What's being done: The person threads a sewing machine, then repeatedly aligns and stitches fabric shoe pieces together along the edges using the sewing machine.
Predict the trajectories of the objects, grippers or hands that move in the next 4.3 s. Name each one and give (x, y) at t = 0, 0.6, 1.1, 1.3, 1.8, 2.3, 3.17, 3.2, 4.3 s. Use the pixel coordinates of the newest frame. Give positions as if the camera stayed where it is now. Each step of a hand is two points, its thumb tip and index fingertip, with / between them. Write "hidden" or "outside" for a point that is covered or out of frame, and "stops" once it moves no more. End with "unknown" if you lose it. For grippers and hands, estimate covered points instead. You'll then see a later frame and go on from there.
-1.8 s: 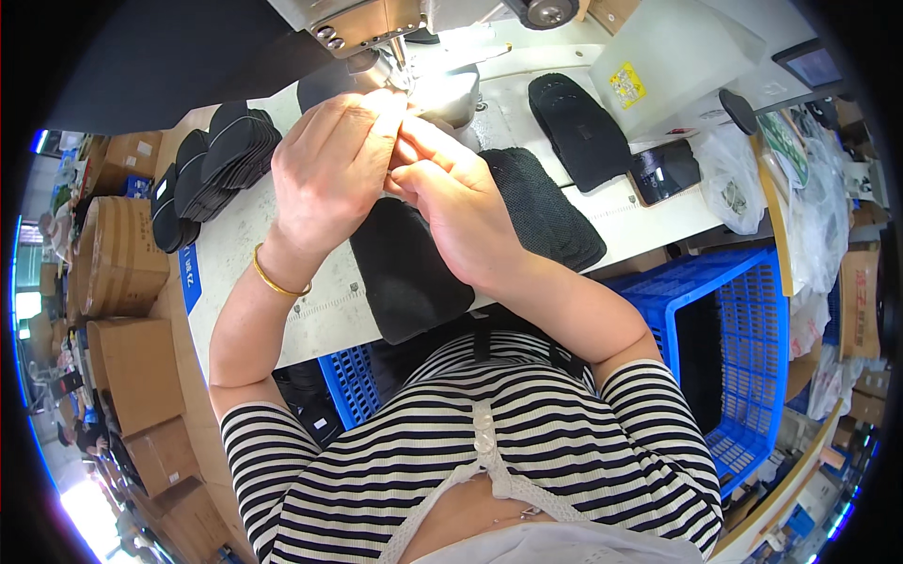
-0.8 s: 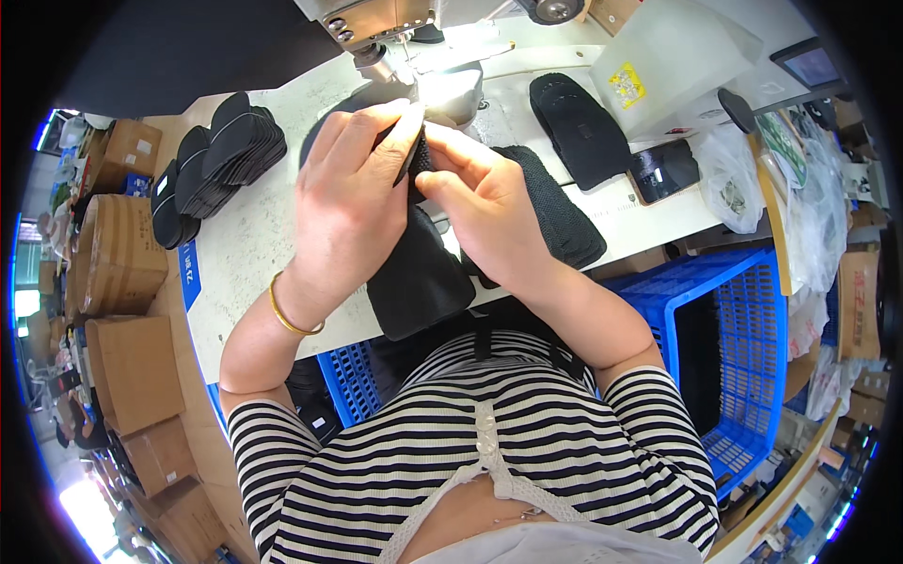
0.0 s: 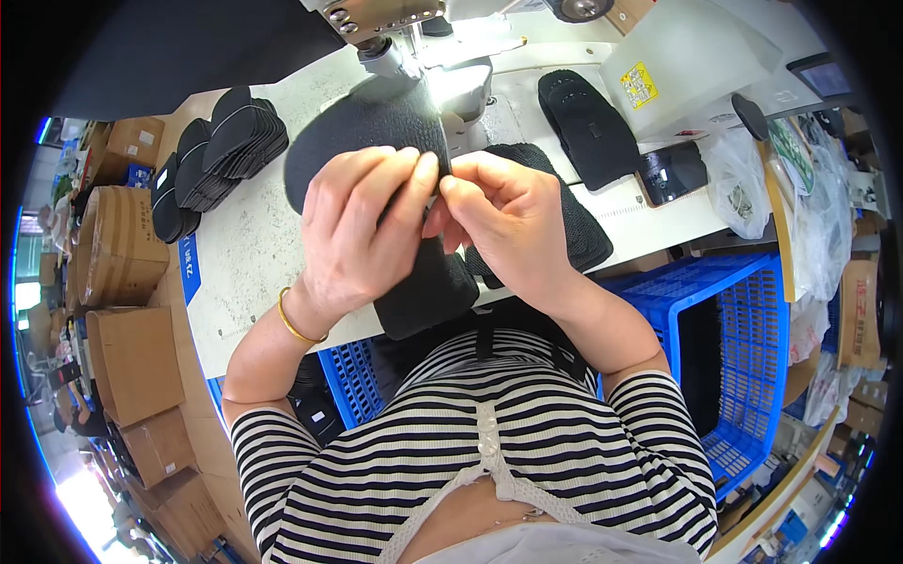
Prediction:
black layered shoe tongue: (364, 134) (317, 108) (304, 101) (356, 103) (353, 99) (364, 115) (355, 89) (356, 89) hidden
black fabric tongue lining: (426, 286) (426, 286) (426, 286) (426, 286) (426, 286) (426, 286) (426, 286) (426, 286) (427, 253)
black mesh tongue panel: (564, 219) (564, 219) (564, 219) (564, 219) (564, 219) (564, 219) (564, 219) (564, 219) (514, 206)
left hand: (401, 196)/(424, 162) (385, 140)/(405, 108) (383, 116)/(399, 81) (348, 111)/(347, 70) (319, 113)/(334, 70) (383, 176)/(413, 133) (400, 145)/(415, 108) (406, 147)/(415, 111) (419, 237)/(390, 193)
right hand: (447, 182)/(429, 194) (439, 113)/(417, 137) (437, 146)/(417, 162) (434, 157)/(416, 171) (417, 166)/(398, 171) (415, 165)/(398, 164) (436, 136)/(418, 146) (436, 137)/(418, 147) (538, 193)/(561, 158)

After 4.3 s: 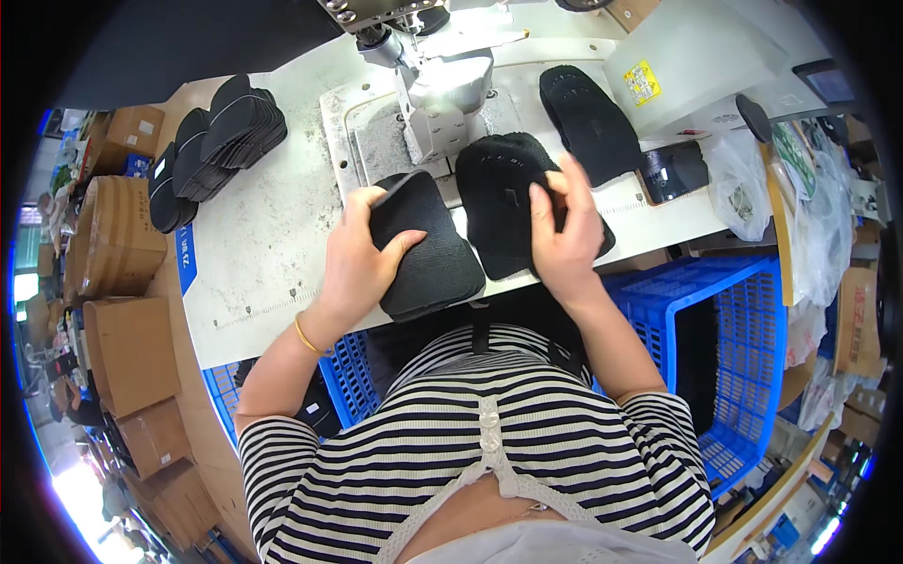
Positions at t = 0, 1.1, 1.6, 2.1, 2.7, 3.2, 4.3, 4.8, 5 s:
black fabric tongue lining: (425, 245) (371, 180) (368, 113) (375, 114) (369, 92) (355, 77) (378, 96) (369, 137) (369, 135)
black mesh tongue panel: (514, 200) (384, 171) hidden hidden hidden hidden hidden hidden hidden
left hand: (417, 229)/(389, 184) (355, 148)/(339, 114) (358, 53)/(345, 36) (397, 125)/(384, 77) (379, 156)/(399, 121) (381, 147)/(400, 101) (391, 152)/(419, 109) (391, 216)/(414, 182) (401, 213)/(426, 184)
right hand: (538, 188)/(562, 153) (481, 214)/(477, 202) (452, 126)/(435, 156) (440, 135)/(419, 155) (427, 152)/(390, 126) (412, 143)/(383, 103) (415, 161)/(394, 114) (439, 187)/(419, 195) (437, 189)/(419, 194)

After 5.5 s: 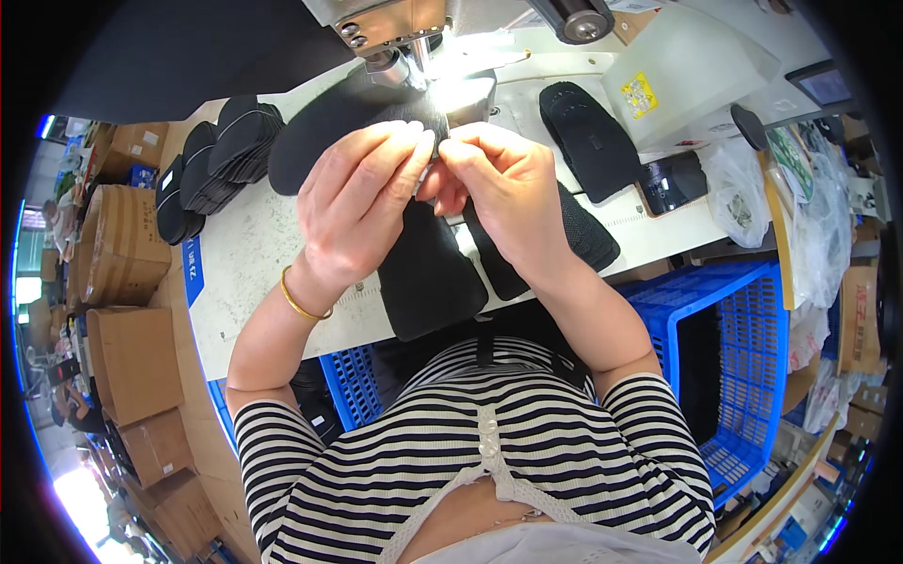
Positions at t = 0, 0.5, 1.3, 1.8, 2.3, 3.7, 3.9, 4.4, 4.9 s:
black fabric tongue lining: (353, 117) (322, 109) (364, 113) (374, 122) (375, 125) hidden hidden hidden hidden
black fabric tongue lining: (429, 272) (429, 272) (429, 272) (429, 272) (429, 272) (429, 272) (421, 261) (385, 218) (367, 208)
black mesh tongue panel: (564, 233) (564, 233) (564, 233) (564, 233) (564, 233) (522, 210) (514, 214) (430, 211) (383, 197)
left hand: (400, 176)/(419, 140) (386, 133)/(405, 98) (364, 136)/(379, 102) (385, 183)/(414, 141) (415, 184)/(427, 142) (399, 164)/(351, 132) (412, 240)/(378, 202) (395, 206)/(387, 176) (332, 187)/(324, 157)
right hand: (445, 148)/(430, 166) (442, 145)/(427, 153) (437, 172)/(425, 178) (406, 186)/(389, 173) (434, 173)/(414, 174) (517, 214)/(545, 181) (532, 208)/(549, 189) (476, 196)/(457, 192) (479, 238)/(474, 222)

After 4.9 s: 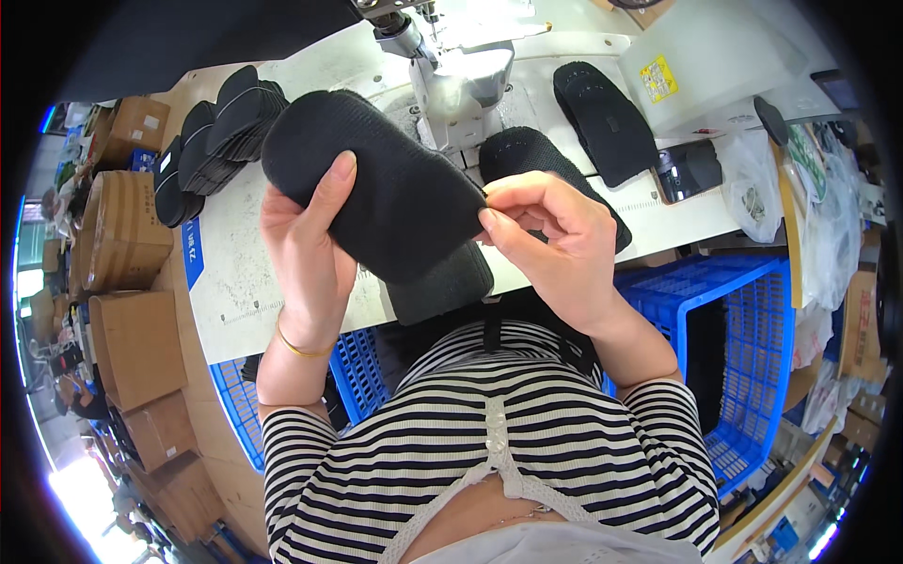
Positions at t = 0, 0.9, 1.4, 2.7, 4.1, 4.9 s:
black fabric tongue lining: (374, 186) (401, 98) (393, 80) (365, 50) (393, 125) (339, 83)
left hand: (335, 164)/(327, 132) (361, 44)/(341, 30) (390, 159)/(414, 119) (405, 122)/(419, 84) (412, 220)/(440, 169) (403, 155)/(426, 112)
right hand: (492, 221)/(487, 203) (457, 123)/(441, 135) (442, 149)/(408, 126) (417, 151)/(399, 82) (462, 178)/(453, 193) (465, 109)/(449, 144)

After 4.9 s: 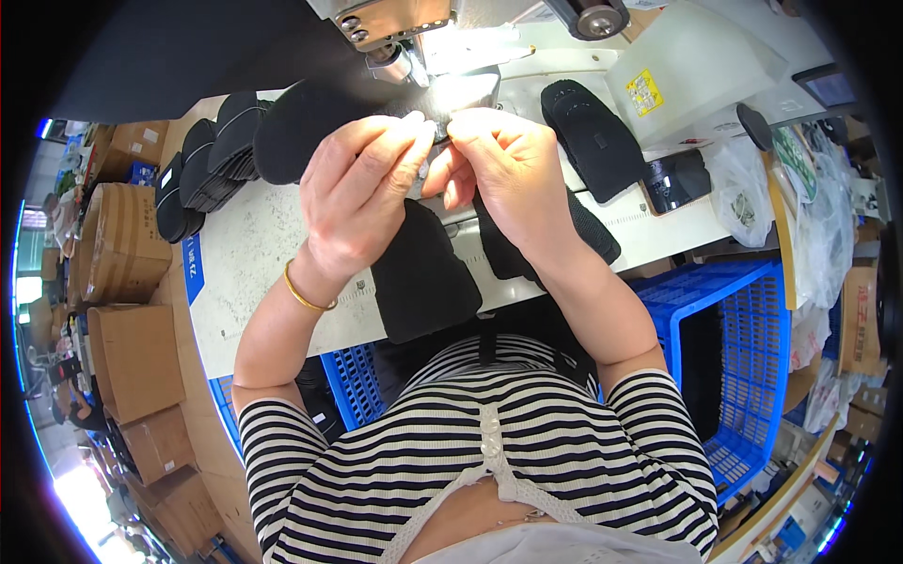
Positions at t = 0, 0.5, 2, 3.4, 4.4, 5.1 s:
black fabric tongue lining: (336, 116) (307, 113) (381, 144) hidden hidden hidden
black fabric tongue lining: (425, 274) (425, 274) (425, 274) (425, 274) (371, 220) (383, 143)
black mesh tongue panel: (557, 233) (557, 233) (557, 233) (519, 209) (411, 179) hidden
left hand: (397, 175)/(417, 135) (385, 127)/(407, 95) (412, 206)/(430, 164) (328, 46)/(324, 47) (353, 196)/(348, 170) (365, 78)/(355, 67)
right hand: (455, 131)/(440, 165) (447, 151)/(422, 163) (443, 176)/(431, 185) (514, 222)/(542, 183) (478, 243)/(472, 226) (462, 155)/(447, 174)

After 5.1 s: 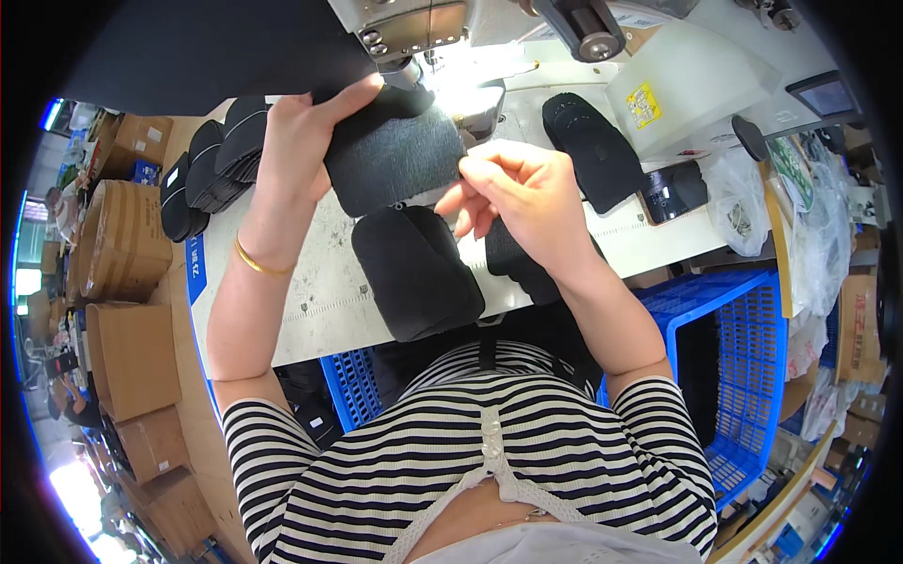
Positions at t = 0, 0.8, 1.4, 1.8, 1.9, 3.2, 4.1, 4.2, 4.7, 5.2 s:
black fabric tongue lining: (392, 148) (400, 135) (396, 113) (386, 104) (384, 97) (374, 126) (410, 153) (387, 163) (389, 163) (382, 137)
left hand: (376, 84)/(366, 73) (412, 176)/(404, 129) (398, 184)/(422, 142) (399, 173)/(417, 132) (398, 167)/(416, 126) (388, 181)/(422, 138) (414, 208)/(430, 177) (417, 215)/(435, 186) (415, 245)/(443, 205) (410, 194)/(431, 162)
right hand: (467, 162)/(453, 180) (456, 157)/(437, 167) (437, 188)/(401, 158) (432, 179)/(398, 142) (431, 176)/(397, 136) (429, 184)/(412, 143) (461, 208)/(444, 219) (459, 207)/(443, 218) (462, 209)/(453, 228) (466, 174)/(451, 200)

